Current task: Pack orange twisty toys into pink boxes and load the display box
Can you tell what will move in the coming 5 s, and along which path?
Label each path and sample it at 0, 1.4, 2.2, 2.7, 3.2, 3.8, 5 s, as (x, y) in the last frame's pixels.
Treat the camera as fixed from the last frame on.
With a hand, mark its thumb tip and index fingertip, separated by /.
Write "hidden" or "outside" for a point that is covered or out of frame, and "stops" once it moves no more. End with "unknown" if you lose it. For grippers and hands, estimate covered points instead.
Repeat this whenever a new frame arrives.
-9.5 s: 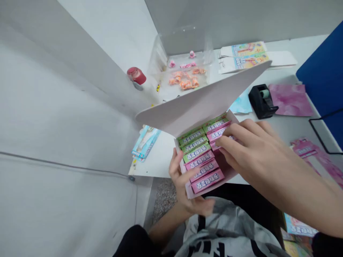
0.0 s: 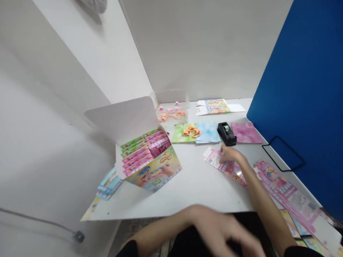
pink window carton: (228, 166) (207, 171) (203, 178) (203, 176) (224, 129) (219, 145) (212, 168)
right hand: (222, 163)/(220, 153) (209, 151)/(211, 140) (216, 155)/(216, 155) (215, 159)/(223, 163) (238, 130)/(242, 141) (216, 152)/(216, 154) (219, 139)/(218, 138)

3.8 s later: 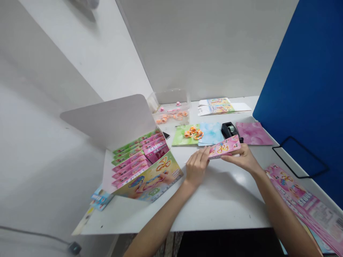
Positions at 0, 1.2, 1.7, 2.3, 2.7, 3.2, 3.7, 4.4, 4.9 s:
pink window carton: (224, 148) (217, 174) (212, 178) (211, 180) (214, 183) (211, 182) (211, 182) (211, 184) (212, 186)
left hand: (208, 158)/(210, 146) (218, 157)/(214, 150) (212, 153)/(210, 149) (209, 151)/(209, 151) (211, 153)/(209, 152) (214, 154)/(212, 152) (211, 153)/(211, 150) (212, 154)/(213, 153) (211, 155)/(210, 149)
right hand: (221, 157)/(221, 159) (225, 142)/(222, 139) (219, 150)/(216, 141) (216, 147)/(214, 150) (216, 153)/(217, 153) (219, 159)/(218, 154) (218, 155)/(218, 153) (217, 148)/(216, 149) (215, 152)/(216, 156)

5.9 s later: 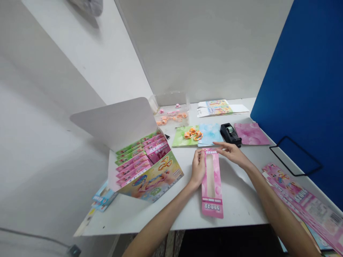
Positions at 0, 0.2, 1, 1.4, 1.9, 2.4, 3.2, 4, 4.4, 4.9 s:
pink window carton: (212, 182) (209, 179) (213, 154) (215, 158) (215, 160) (215, 161) (215, 166) stops
pink insert card with white back: (251, 133) (251, 133) (251, 133) (252, 133) (252, 131) (252, 133) (201, 138) (212, 146) (216, 144) (209, 138)
left hand: (203, 151)/(205, 153) (202, 149)/(203, 150) (217, 159)/(202, 145) (214, 159)/(205, 144) (211, 160)/(204, 144) (211, 161)/(205, 145) (207, 150)/(207, 148) (196, 148)/(200, 145) (200, 156)/(207, 143) (204, 148)/(202, 143)
right hand: (216, 150)/(212, 142) (218, 149)/(214, 137) (237, 136)/(234, 131) (247, 144)/(242, 140) (250, 136)/(247, 132) (246, 138)/(243, 137) (213, 149)/(218, 151) (231, 150)/(226, 145) (231, 140)/(233, 143) (223, 142)/(226, 144)

